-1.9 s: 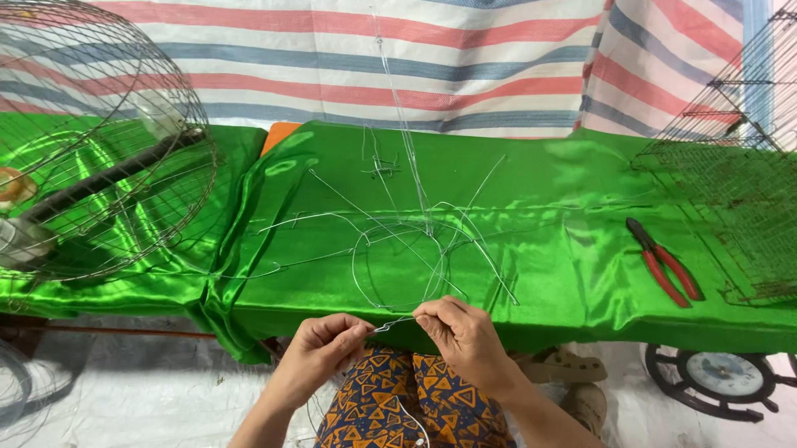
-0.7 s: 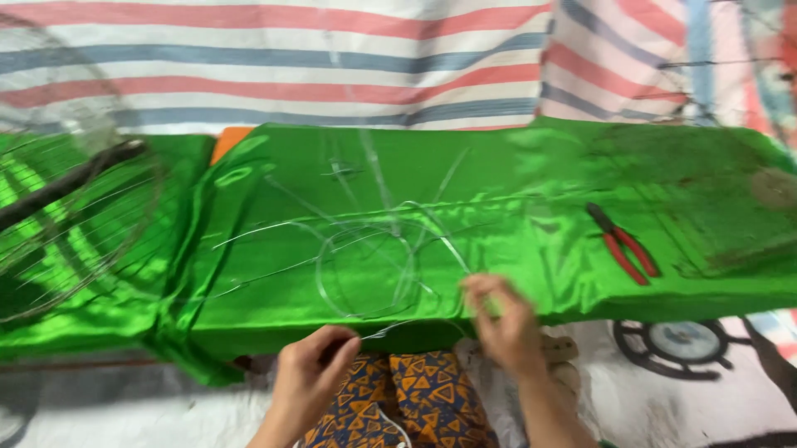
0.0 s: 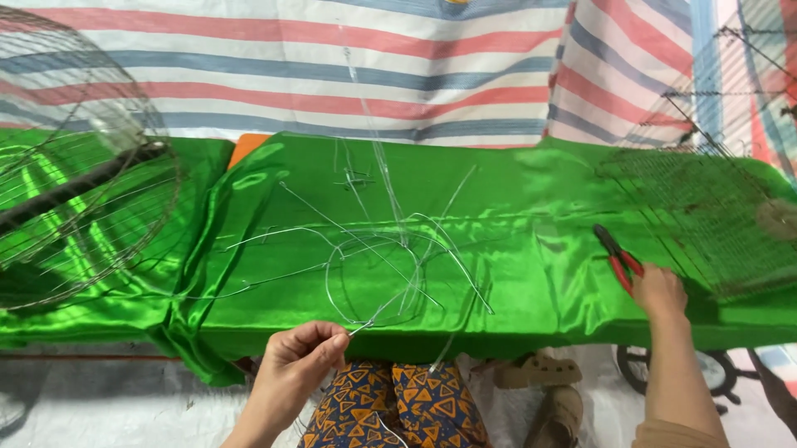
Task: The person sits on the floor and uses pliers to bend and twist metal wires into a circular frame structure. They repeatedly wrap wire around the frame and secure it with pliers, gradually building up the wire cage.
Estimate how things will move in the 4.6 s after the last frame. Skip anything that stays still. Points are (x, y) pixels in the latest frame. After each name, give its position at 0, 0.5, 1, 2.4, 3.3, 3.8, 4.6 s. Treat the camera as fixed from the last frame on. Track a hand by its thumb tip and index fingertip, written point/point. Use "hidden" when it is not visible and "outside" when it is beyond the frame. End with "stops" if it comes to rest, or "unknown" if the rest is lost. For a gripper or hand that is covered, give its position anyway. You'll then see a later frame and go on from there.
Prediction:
red-handled pliers: (619, 258) (642, 255) (374, 405) (354, 396) (368, 389) (363, 389) (380, 382)
length of thin silver wire: (361, 329) (359, 316) (366, 349) (348, 349) (332, 346) (331, 348) (339, 351)
left hand: (343, 341)/(350, 346) (341, 334)/(353, 331) (348, 379)/(359, 362) (335, 389)/(318, 332) (312, 369)/(320, 378) stops
right hand: (637, 273)/(639, 275) (662, 284)/(668, 277) (421, 390)/(400, 373) (412, 399)/(386, 397) (396, 429)/(367, 397) (386, 423)/(384, 427) (397, 401)/(406, 398)

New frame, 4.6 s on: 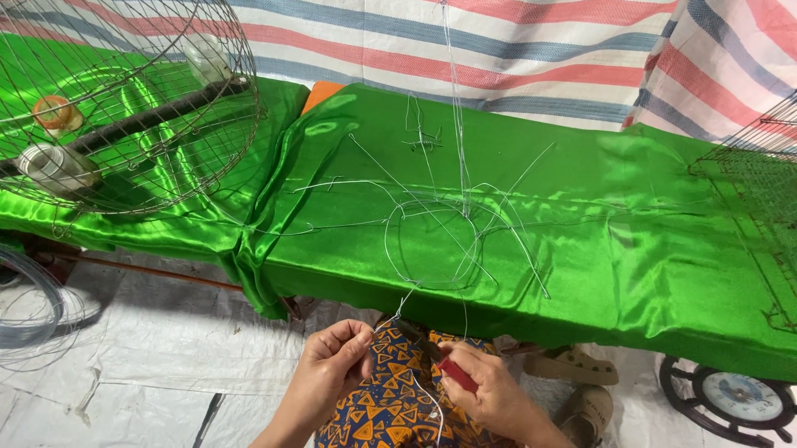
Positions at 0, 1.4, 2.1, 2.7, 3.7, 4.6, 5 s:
red-handled pliers: (438, 357) (423, 341) (414, 327) (409, 330) (428, 329) (420, 337) (429, 329)
length of thin silver wire: (392, 317) (374, 308) (379, 331) (381, 336) (398, 330) (394, 333) (401, 341)
left hand: (369, 332)/(373, 345) (354, 324)/(365, 324) (366, 344)/(376, 346) (371, 348)/(368, 361) (388, 334)/(388, 351) (393, 338)/(386, 347) (404, 347)/(406, 373)
right hand: (442, 377)/(452, 377) (417, 373)/(432, 385) (378, 336)/(391, 325) (382, 337)/(390, 329) (397, 341)/(403, 326) (399, 350)/(398, 344) (403, 350)/(404, 354)

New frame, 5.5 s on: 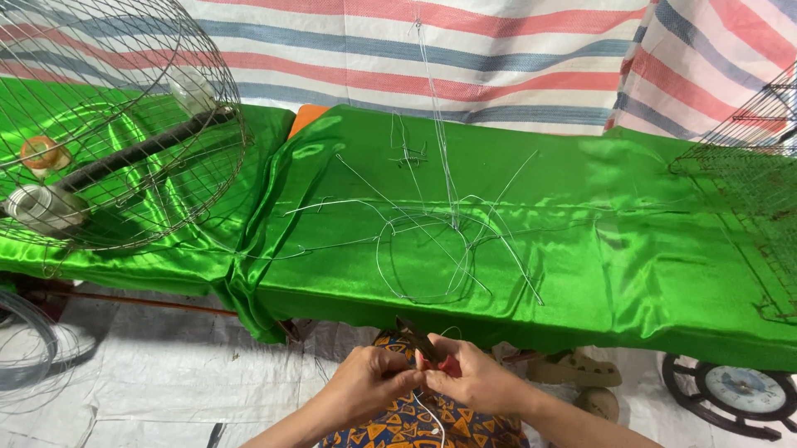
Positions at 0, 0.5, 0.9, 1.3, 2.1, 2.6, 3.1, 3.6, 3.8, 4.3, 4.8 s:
red-handled pliers: (431, 353) (440, 359) (458, 333) (455, 329) (457, 319) (401, 337) (410, 336) (397, 344) (410, 345) (419, 340) (412, 348)
length of thin silver wire: (413, 361) (421, 360) (417, 339) (416, 346) (413, 333) (362, 365) (381, 370) (351, 367) (372, 357) (388, 361) (390, 357)
left hand: (420, 376)/(393, 394) (419, 366)/(395, 383) (399, 343)/(379, 372) (399, 348)/(375, 371) (388, 347)/(377, 321) (329, 369)/(337, 361) unknown
right hand: (418, 374)/(420, 375) (428, 371)/(430, 372) (446, 342)/(443, 325) (445, 339)/(444, 321) (432, 341)/(433, 347) (379, 357)/(371, 358) (384, 361)/(376, 355) (368, 368)/(369, 348) (378, 368)/(383, 352) (386, 365)/(392, 345) (393, 355)/(395, 341)

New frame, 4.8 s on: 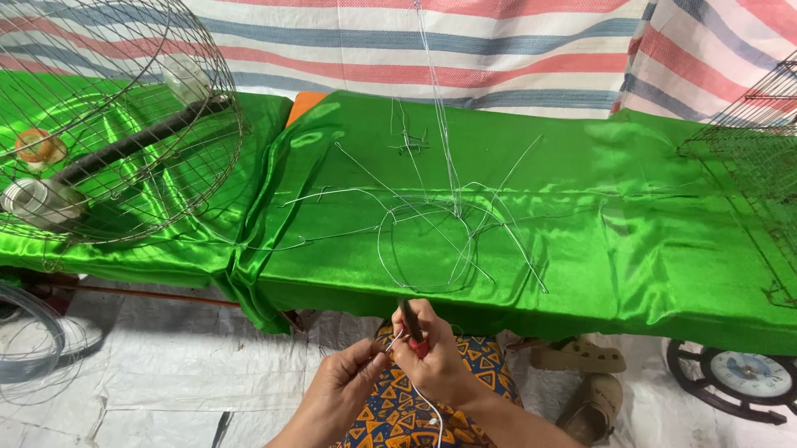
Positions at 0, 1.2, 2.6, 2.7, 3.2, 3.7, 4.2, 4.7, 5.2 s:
red-handled pliers: (415, 333) (421, 351) (435, 355) (436, 354) (434, 352) (441, 348) (467, 286) (430, 375) (420, 397)
length of thin silver wire: (392, 342) (361, 335) (364, 333) (365, 335) (364, 334) (368, 340) (377, 355) (349, 373) (348, 343)
left hand: (386, 356)/(389, 373) (354, 350)/(359, 369) (357, 349)/(362, 369) (358, 351)/(362, 369) (359, 350)/(362, 369) (361, 356)/(367, 372) (374, 369)/(385, 379) (313, 394)/(336, 378) (321, 355)/(337, 345)
right hand: (396, 341)/(397, 326) (411, 368)/(402, 324) (434, 355)/(419, 312) (439, 355)/(420, 313) (417, 358)/(414, 322) (429, 351)/(431, 322) (476, 287)/(471, 275) (437, 394)/(413, 397) (435, 398)/(375, 419)

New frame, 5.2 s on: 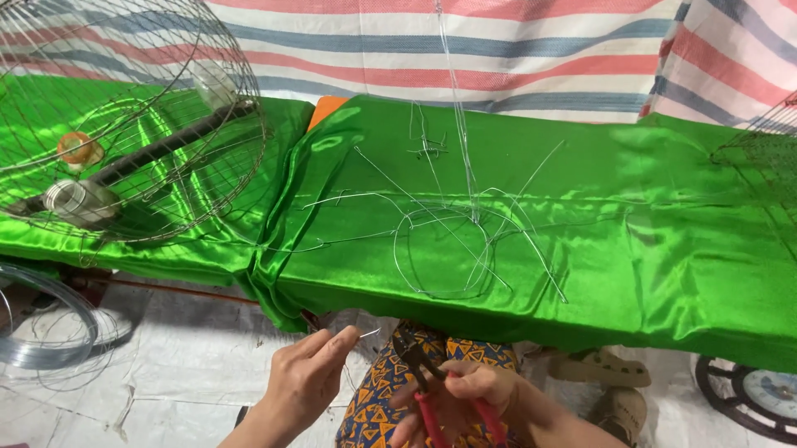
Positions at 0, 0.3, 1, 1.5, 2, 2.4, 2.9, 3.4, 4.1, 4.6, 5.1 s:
red-handled pliers: (436, 388) (422, 383) (436, 359) (432, 325) (489, 312) (558, 318) (560, 313) (563, 323) (568, 318) (493, 364) (499, 322)
length of thin silver wire: (367, 333) (377, 335) (385, 328) (400, 313) (463, 283) (533, 276) (531, 282) (532, 281) (532, 278) (503, 310) (480, 283)
left hand: (341, 344)/(356, 335) (350, 344)/(365, 334) (361, 342)/(374, 339) (397, 323)/(396, 319) (467, 293)/(449, 312) (543, 293)/(543, 314) (533, 296)/(537, 312) (534, 297)/(541, 306) (530, 298)/(534, 305) (503, 322)/(495, 338) (492, 290)/(490, 313)
right hand: (451, 389)/(392, 408) (438, 383)/(385, 404) (424, 363)/(428, 370) (430, 339)/(435, 308) (482, 328)/(489, 300) (563, 347)/(575, 309) (562, 331)/(580, 303) (552, 338)/(546, 317) (561, 333)/(558, 302) (505, 359)/(506, 370) (504, 362)/(534, 308)

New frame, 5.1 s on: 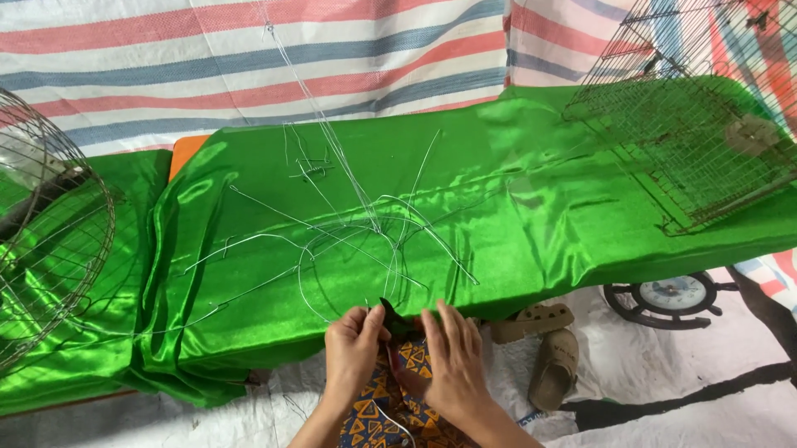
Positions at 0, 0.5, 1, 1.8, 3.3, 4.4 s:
red-handled pliers: (400, 336) (419, 325) (433, 337) (444, 341) (440, 341) (435, 352)
length of thin silver wire: (369, 306) (373, 306) (381, 318) (396, 313) (396, 310) (383, 320)
left hand: (382, 310)/(385, 333) (387, 308)/(390, 336) (381, 325)/(393, 337) (393, 325)/(386, 323) (394, 329)/(391, 317) (375, 333)/(384, 330)
right hand: (416, 372)/(425, 313) (423, 339)/(439, 306) (440, 358)/(428, 342) (453, 367)/(437, 318) (444, 364)/(437, 341) (432, 373)/(424, 338)

